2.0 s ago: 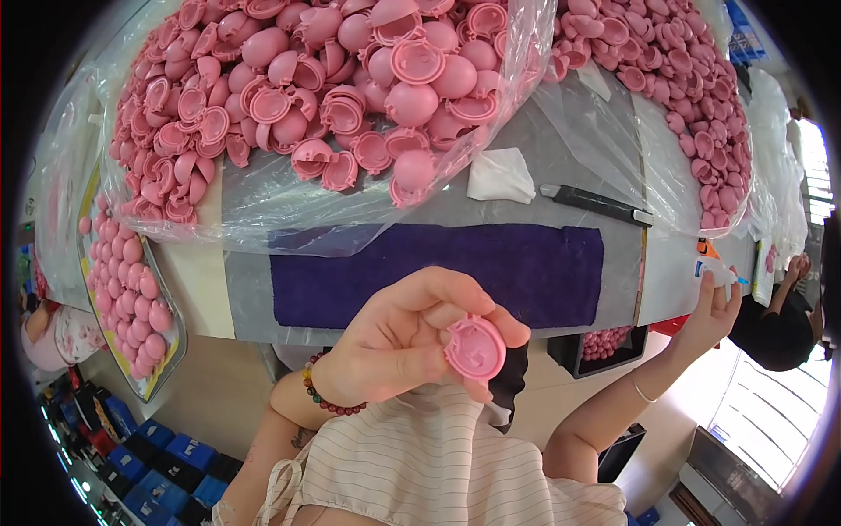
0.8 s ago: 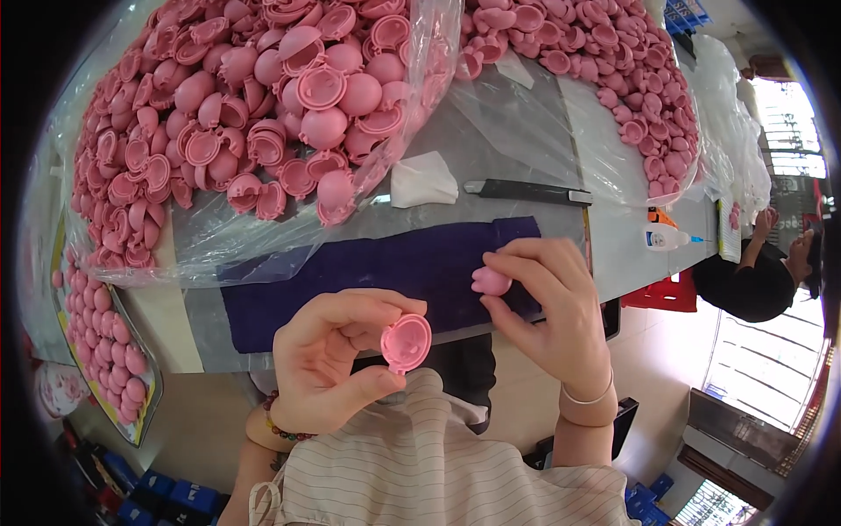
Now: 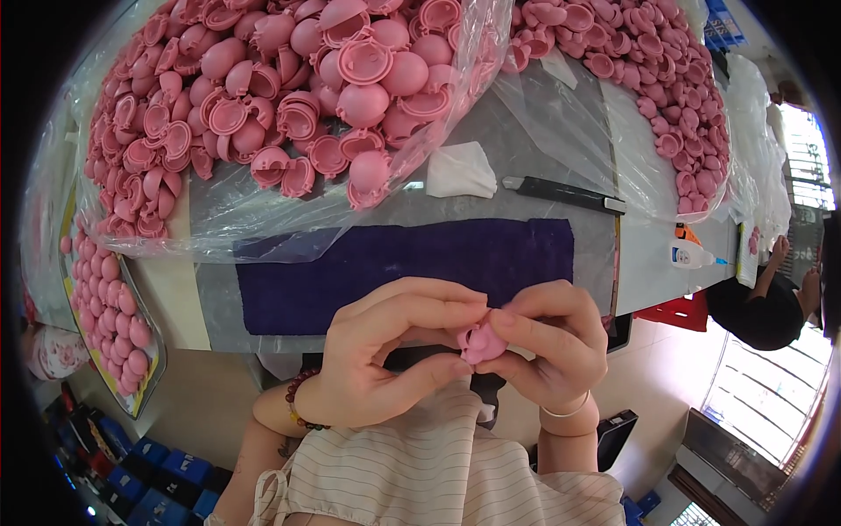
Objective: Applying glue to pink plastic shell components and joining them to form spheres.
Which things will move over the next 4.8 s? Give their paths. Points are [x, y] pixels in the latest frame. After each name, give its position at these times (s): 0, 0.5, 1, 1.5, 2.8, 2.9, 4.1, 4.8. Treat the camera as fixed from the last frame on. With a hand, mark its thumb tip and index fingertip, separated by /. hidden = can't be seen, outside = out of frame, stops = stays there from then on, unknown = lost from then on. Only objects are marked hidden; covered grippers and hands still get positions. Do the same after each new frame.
glue bottle with blue nozzle: [692, 256] [692, 256] [692, 251] [636, 279] [637, 321] [637, 322] [629, 332] [624, 332]
pink rimmed half shell: [472, 341] [459, 343] [440, 353] [423, 353] hidden hidden hidden hidden
pink domed shell cap: [486, 342] [470, 349] [451, 359] [428, 354] hidden hidden hidden hidden
pink rimmed half shell: hidden hidden hidden hidden [256, 183] [247, 182] hidden [399, 389]
left hand: [466, 375]/[471, 312] [467, 389]/[465, 313] [454, 403]/[454, 325] [392, 382]/[447, 306] [247, 214]/[261, 174] [248, 215]/[255, 175] [439, 378]/[443, 370] [398, 392]/[427, 372]
right hand: [471, 368]/[498, 325] [652, 321]/[679, 315] [682, 256]/[695, 260] [652, 299]/[629, 247] [656, 338]/[639, 290] [657, 338]/[639, 290] [650, 341]/[629, 302] [647, 351]/[620, 294]

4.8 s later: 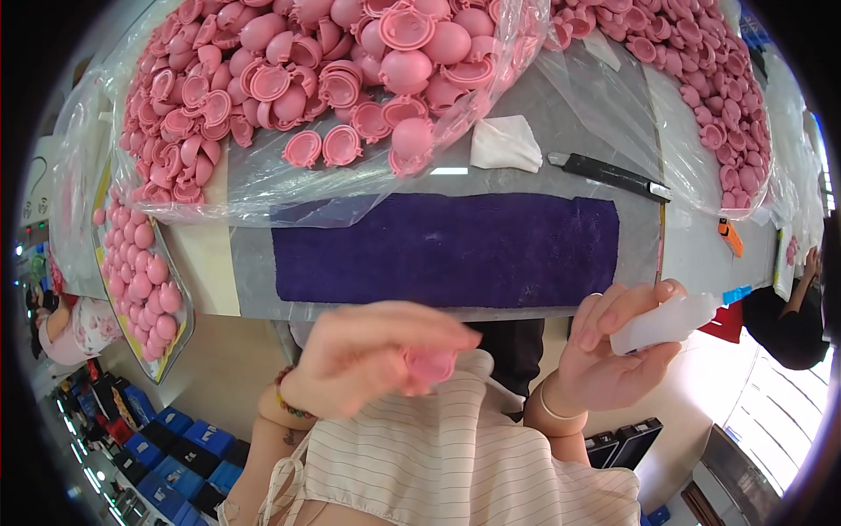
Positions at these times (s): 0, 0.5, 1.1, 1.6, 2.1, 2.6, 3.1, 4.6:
glue bottle with blue nozzle: [666, 322] [655, 325] [670, 339] [614, 394] [600, 391] [610, 388] [623, 388] [741, 257]
pink rimmed half shell: [428, 364] [430, 342] [444, 343] [492, 322] [495, 320] [494, 330] [489, 325] [442, 356]
left hand: [427, 367]/[460, 349] [456, 350]/[490, 335] [468, 367]/[496, 321] [476, 349]/[493, 273] [477, 352]/[491, 273] [470, 357]/[496, 287] [470, 345]/[492, 295] [399, 356]/[449, 311]
right hand: [688, 344]/[664, 280] [684, 346]/[664, 267] [689, 373]/[688, 307] [623, 473]/[606, 363] [587, 467]/[585, 355] [603, 467]/[604, 350] [636, 458]/[635, 351] [679, 99]/[702, 90]

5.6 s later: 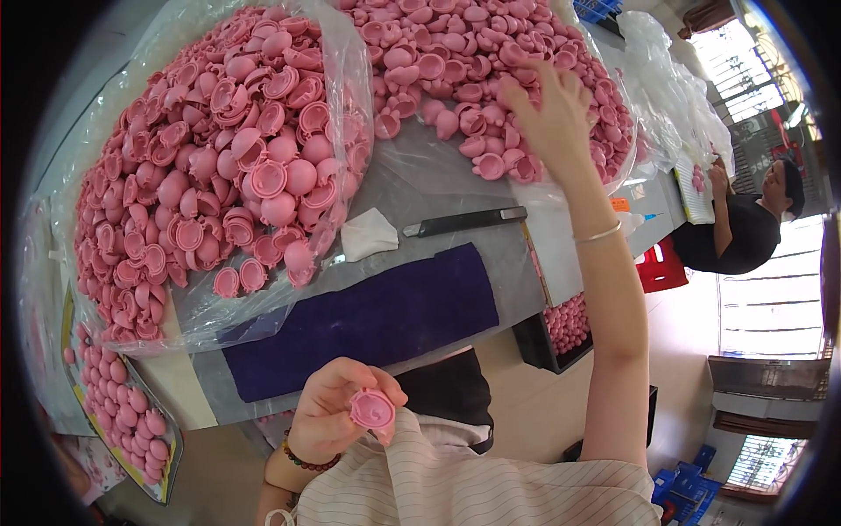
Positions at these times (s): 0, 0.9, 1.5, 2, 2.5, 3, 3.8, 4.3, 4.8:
glue bottle with blue nozzle: [631, 222] [631, 222] [631, 222] [631, 222] [631, 222] [631, 222] [631, 222] [633, 227] [616, 266]
pink rimmed half shell: [372, 410] [379, 399] [376, 410] [360, 395] [371, 362] [403, 377] [381, 379] [303, 426] hidden
pink domed shell cap: hidden hidden hidden [462, 280] [430, 320] [413, 375] [388, 380] [310, 426] hidden
left hand: [345, 421]/[370, 376] [352, 414]/[377, 368] [346, 423]/[370, 378] [342, 417]/[350, 365] [375, 392]/[353, 335] [398, 395]/[393, 350] [409, 411]/[383, 351] [313, 441]/[291, 388] [161, 357]/[138, 341]
right hand: [509, 89]/[528, 61] [510, 118]/[521, 79] [526, 119]/[527, 97] [472, 273]/[465, 255] [439, 335]/[435, 299] [416, 378]/[411, 354] [626, 270]/[649, 261] [621, 221]/[623, 216] [617, 270]/[608, 238]

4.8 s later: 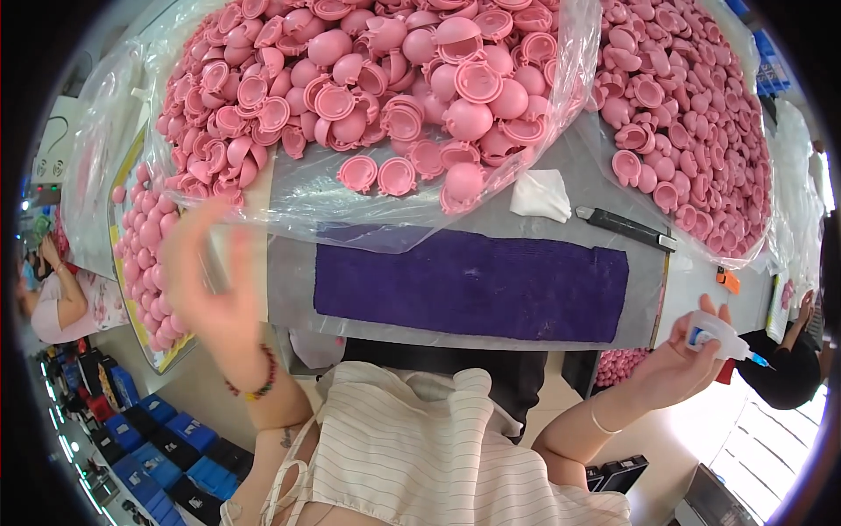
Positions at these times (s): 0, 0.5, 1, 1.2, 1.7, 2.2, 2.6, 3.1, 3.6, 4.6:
glue bottle with blue nozzle: [717, 337] [637, 346] [586, 382] [590, 371] [611, 426] [616, 417] [620, 411] [694, 370] [719, 300] [719, 300]
pink rimmed half shell: [357, 172] [364, 192] [517, 367] [508, 364] [517, 347] [521, 351] [517, 355] [513, 360] [489, 343] [508, 346]
pink domed shell cap: [665, 196] [665, 196] [665, 196] [665, 196] [665, 196] [665, 196] [665, 196] [665, 196] [665, 196] [596, 287]
left hand: [230, 228]/[209, 202] [364, 209]/[356, 194] [516, 401]/[516, 334] [503, 405]/[519, 329] [499, 384]/[505, 314] [501, 390]/[509, 321] [501, 392]/[510, 328] [500, 385]/[504, 327] [466, 363]/[478, 294] [486, 387]/[505, 304]
right hand: [720, 342]/[721, 307] [630, 369]/[631, 314] [572, 415]/[557, 357] [590, 402]/[568, 341] [594, 495]/[608, 386] [594, 486]/[608, 374] [607, 478]/[619, 370] [705, 408]/[728, 349] [729, 315]/[747, 327] [600, 304]/[612, 267]

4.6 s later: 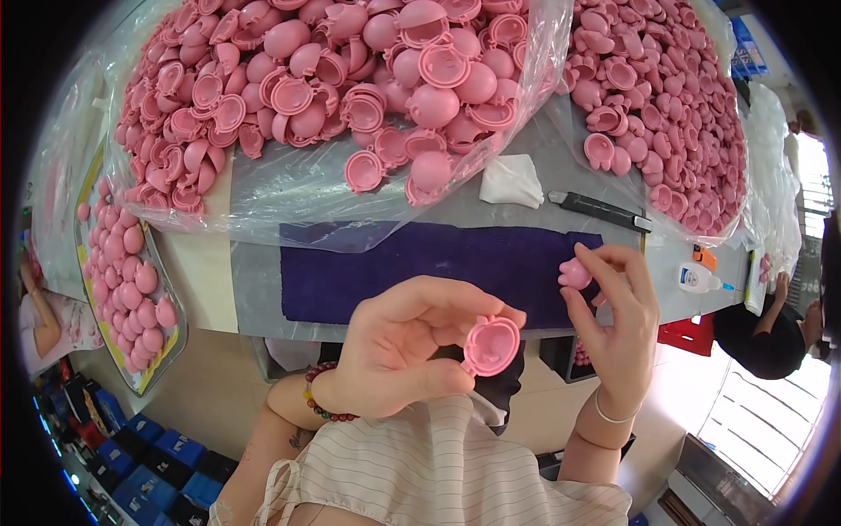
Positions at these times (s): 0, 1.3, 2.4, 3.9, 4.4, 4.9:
glue bottle with blue nozzle: [699, 279] [699, 279] [688, 314] [608, 360] [600, 343] [617, 416]
pink rimmed half shell: [491, 346] [446, 297] [138, 319] hidden hidden hidden
pink domed shell cap: [574, 274] [470, 291] [141, 322] hidden hidden hidden
pink rimmed half shell: [364, 171] [364, 171] [364, 171] [473, 340] [498, 349] [506, 340]
left hand: [472, 390]/[483, 300] [450, 323]/[453, 271] [129, 304]/[112, 276] [466, 325]/[450, 308] [492, 401]/[507, 327] [487, 378]/[490, 295]
right hand: [579, 290]/[590, 252] [719, 311]/[729, 308] [695, 311]/[691, 282] [627, 387]/[590, 328] [601, 380]/[581, 306] [605, 487]/[618, 368]

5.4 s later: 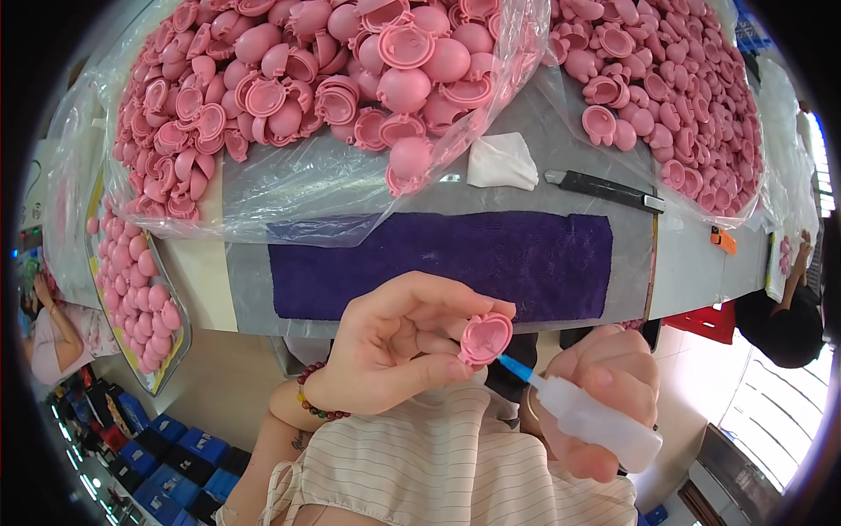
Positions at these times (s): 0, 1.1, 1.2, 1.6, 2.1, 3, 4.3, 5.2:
glue bottle with blue nozzle: [598, 422] [633, 414] [682, 366] [722, 262] [723, 260] [723, 260] [723, 260] [729, 296]
pink rimmed half shell: [486, 338] [485, 342] [480, 341] [462, 350] [472, 353] [494, 350] [468, 302] [140, 296]
pink domed shell cap: [624, 137] [624, 137] [624, 137] [624, 137] [624, 137] [509, 350] [478, 305] [144, 296]
left hand: [475, 379]/[474, 298] [476, 372]/[473, 312] [470, 370]/[465, 306] [433, 362]/[443, 298] [448, 396]/[464, 315] [480, 374]/[489, 317] [475, 342]/[467, 268] [147, 298]/[134, 279]
right hand: [586, 499]/[587, 365] [643, 471]/[659, 361] [693, 412]/[721, 332] [720, 262]/[741, 268] [637, 165]/[643, 137] [493, 369]/[523, 316] [626, 323]/[662, 313] [731, 290]/[728, 278]

